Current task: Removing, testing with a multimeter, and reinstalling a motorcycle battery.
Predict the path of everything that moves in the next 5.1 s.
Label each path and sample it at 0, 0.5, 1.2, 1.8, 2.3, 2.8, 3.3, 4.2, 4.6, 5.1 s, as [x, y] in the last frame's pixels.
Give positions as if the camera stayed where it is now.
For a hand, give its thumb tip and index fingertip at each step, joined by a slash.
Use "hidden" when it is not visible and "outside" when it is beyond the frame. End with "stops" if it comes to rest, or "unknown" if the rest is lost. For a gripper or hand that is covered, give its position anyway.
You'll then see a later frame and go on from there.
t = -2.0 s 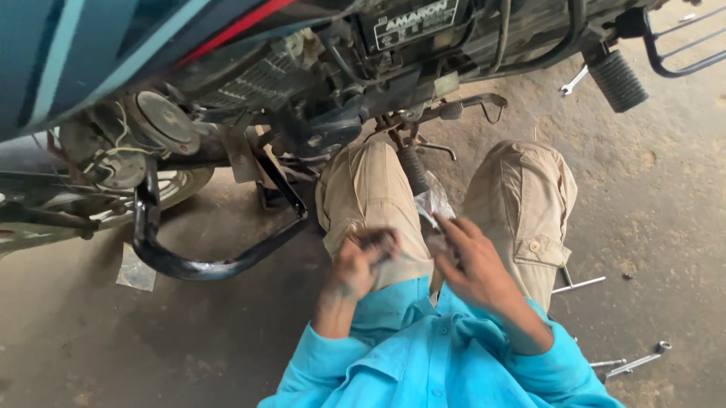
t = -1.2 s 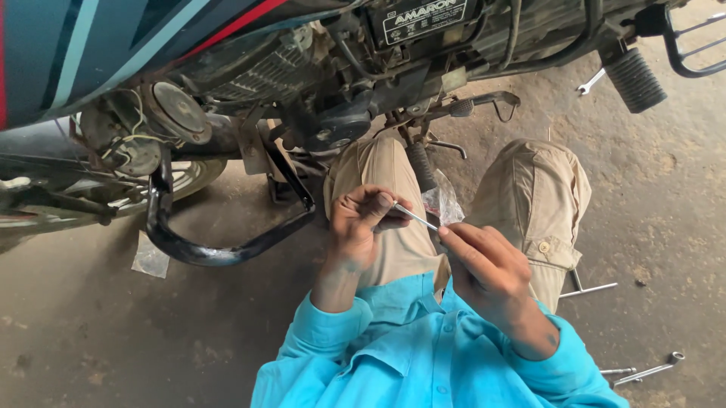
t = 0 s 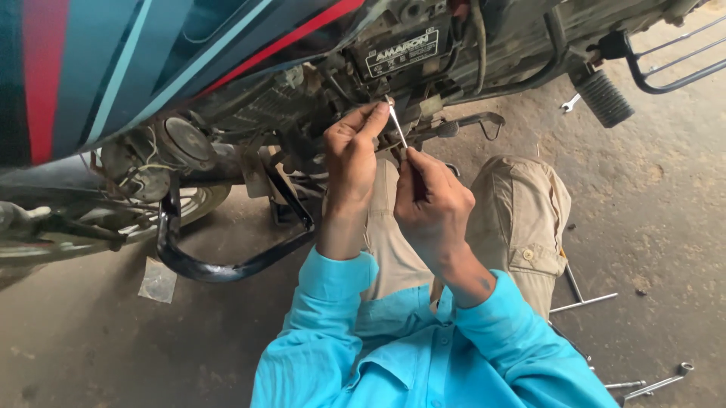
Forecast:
red-handled screwdriver: [406, 148] [395, 130] [391, 129] [382, 124] [381, 124] [374, 99] [374, 94] [371, 91] [365, 87] [364, 87]
small silver terminal screw: [388, 100] [376, 82] [366, 77] [359, 71] [357, 66] [348, 44] [348, 42] hidden hidden hidden
left hand: [382, 107]/[392, 103] [370, 89]/[381, 89] [360, 81]/[353, 74] [348, 73]/[340, 68] [346, 69]/[343, 66] [343, 60]/[338, 54] [341, 55]/[337, 48] [346, 63]/[331, 52] [337, 60]/[326, 47] [335, 55]/[326, 45]
right hand: [407, 162]/[411, 151] [396, 143]/[399, 129] [388, 135]/[394, 127] [382, 133]/[384, 124] [381, 132]/[384, 123] [376, 114]/[376, 100] [375, 106]/[375, 96] [370, 95]/[375, 85] [361, 100]/[373, 90] [364, 119]/[363, 85]

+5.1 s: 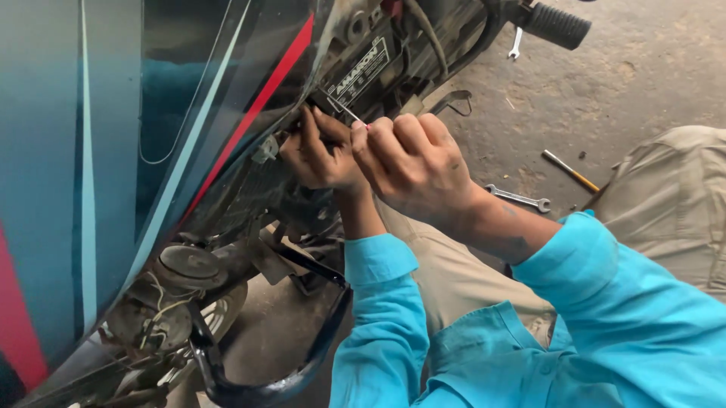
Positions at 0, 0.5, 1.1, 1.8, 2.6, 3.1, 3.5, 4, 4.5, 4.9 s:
red-handled screwdriver: [361, 122] [360, 115] [361, 112] [373, 118] [365, 112] [374, 111] [378, 120] [383, 125] [379, 126] [371, 127]
left hand: [313, 109]/[302, 105] [315, 104]/[304, 100] [324, 102]/[313, 98] [329, 109]/[317, 103] [325, 114]/[315, 103] [328, 116]/[318, 107] [328, 116]/[316, 108] [328, 118]/[317, 108] stops
right hand: [373, 151]/[361, 121] [372, 142]/[377, 115] [369, 126]/[388, 131] [381, 137]/[395, 140] [383, 142]/[389, 122] [383, 141]/[385, 113] [378, 136]/[393, 128] [379, 139]/[396, 132] [376, 142]/[394, 134] [375, 144]/[387, 137]

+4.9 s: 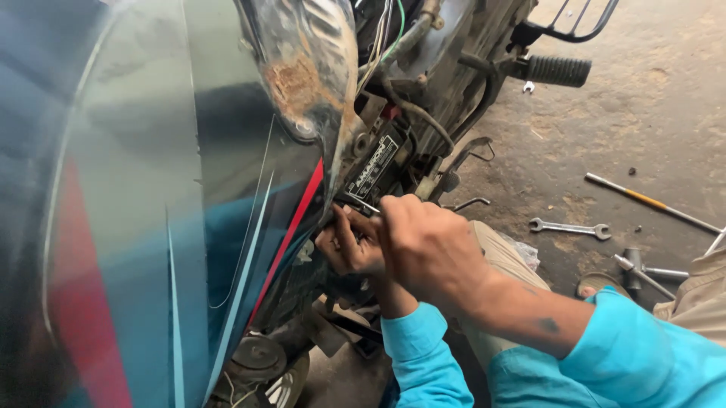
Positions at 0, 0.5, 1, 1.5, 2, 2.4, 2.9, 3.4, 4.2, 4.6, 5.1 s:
red-handled screwdriver: [377, 211] [379, 204] [528, 161] [440, 124] [426, 136] [436, 132] [431, 139] [446, 137] [418, 126] [433, 101] [532, 195]
left hand: [343, 208]/[332, 203] [351, 205]/[339, 200] [344, 203]/[330, 196] [378, 199]/[334, 192] [381, 198]/[378, 197] [420, 101]/[404, 85] [425, 104]/[415, 101] [407, 110]/[397, 93] [377, 146]/[368, 118] [383, 135]/[375, 113] [428, 135]/[430, 101]
right hand: [383, 225]/[394, 216] [384, 208]/[384, 215] [509, 179]/[535, 179] [420, 134]/[408, 130] [400, 151]/[402, 149] [409, 141]/[401, 139] [404, 147]/[399, 145] [421, 140]/[424, 151] [391, 108]/[388, 86] [393, 91]/[392, 82] [500, 176]/[495, 168]

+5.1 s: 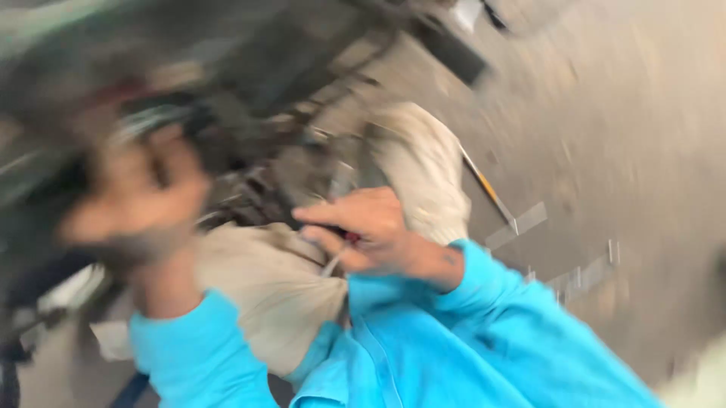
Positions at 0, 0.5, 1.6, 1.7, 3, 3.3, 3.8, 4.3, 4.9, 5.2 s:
red-handled screwdriver: [346, 244] hidden [328, 211] [326, 212] [255, 231] [192, 200] [163, 192] [169, 184] [133, 198] [137, 194]
small silver terminal screw: hidden hidden hidden [231, 206] [209, 191] [142, 135] hidden hidden hidden hidden
left hand: [251, 127]/[252, 87] [281, 226]/[281, 214] [246, 220]/[247, 208] [221, 212]/[224, 200] [206, 197]/[225, 192] [133, 154]/[149, 130] [108, 138]/[134, 115] [109, 140]/[124, 124] [139, 172]/[46, 140] [114, 155]/[27, 145]
right hand: [325, 207]/[319, 200] [513, 257]/[516, 255] [322, 227]/[302, 188] [334, 220]/[306, 187] [277, 238]/[253, 244] [215, 205]/[180, 216] [189, 198]/[152, 205] [190, 191]/[158, 198] [172, 199]/[119, 216] [176, 196]/[124, 209]

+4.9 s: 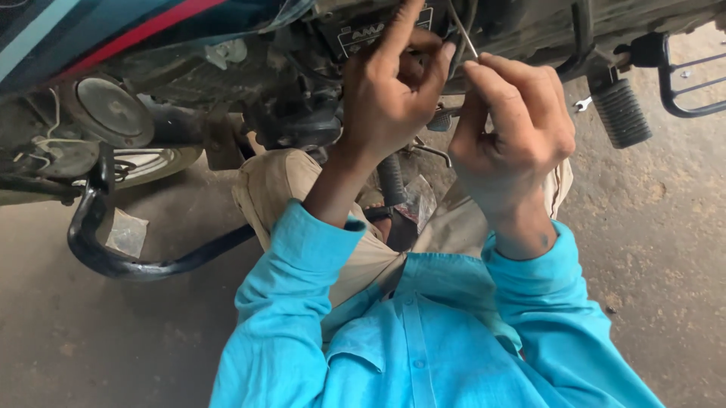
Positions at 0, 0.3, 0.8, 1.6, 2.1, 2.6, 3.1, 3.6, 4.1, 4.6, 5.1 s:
red-handled screwdriver: [476, 58] [465, 59] [443, 65] [445, 51] [462, 63] [469, 76] [475, 82] [452, 74] [446, 101] [453, 98] [445, 102]
left hand: [447, 49]/outside [420, 28]/outside [427, 60]/outside [451, 48]/[467, 38] [413, 17]/outside [401, 31]/outside [400, 33]/outside [443, 58]/[450, 48] [431, 46]/[451, 31] [449, 39]/[455, 29] [445, 47]/[448, 26]
right hand: [483, 79]/[473, 63] [474, 80]/[462, 63] [444, 85]/[436, 64] [454, 66]/[443, 60] [461, 73]/[459, 69] [467, 77]/[472, 74] [476, 85]/[475, 88] [460, 93]/[468, 78] [443, 124]/[438, 133] [445, 116]/[457, 116] [446, 132]/[461, 120]

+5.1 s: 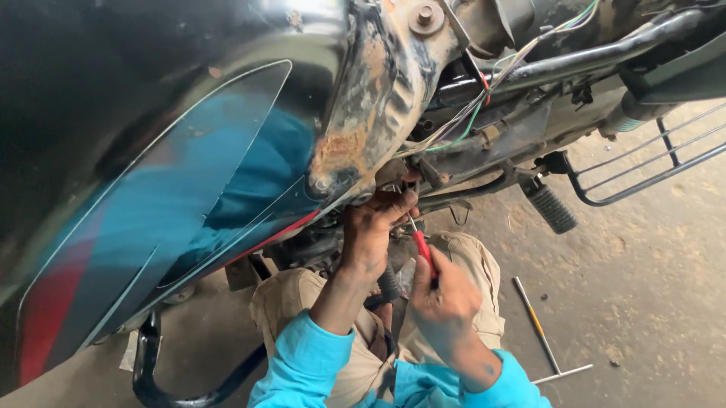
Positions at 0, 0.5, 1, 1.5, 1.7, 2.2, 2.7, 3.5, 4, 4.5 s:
red-handled screwdriver: [416, 233] [402, 232] [411, 231] [403, 232] [394, 234] [389, 236] [407, 239] [387, 240] [400, 234] [410, 230]
left hand: [409, 198]/[408, 180] [400, 205]/[404, 191] [392, 206]/[402, 199] [375, 205]/[376, 194] [378, 205]/[392, 199] [371, 200]/[374, 197] [374, 204]/[372, 197] [376, 209]/[382, 201] [380, 206]/[382, 199] [379, 201]/[380, 195]
right hand: [422, 255]/[431, 246] [400, 258]/[418, 241] [414, 242]/[417, 228] [411, 245]/[406, 233] [418, 244]/[400, 233] [406, 244]/[382, 253] [404, 258]/[423, 229] [398, 241]/[385, 271] [413, 239]/[392, 247] [416, 233]/[404, 245]

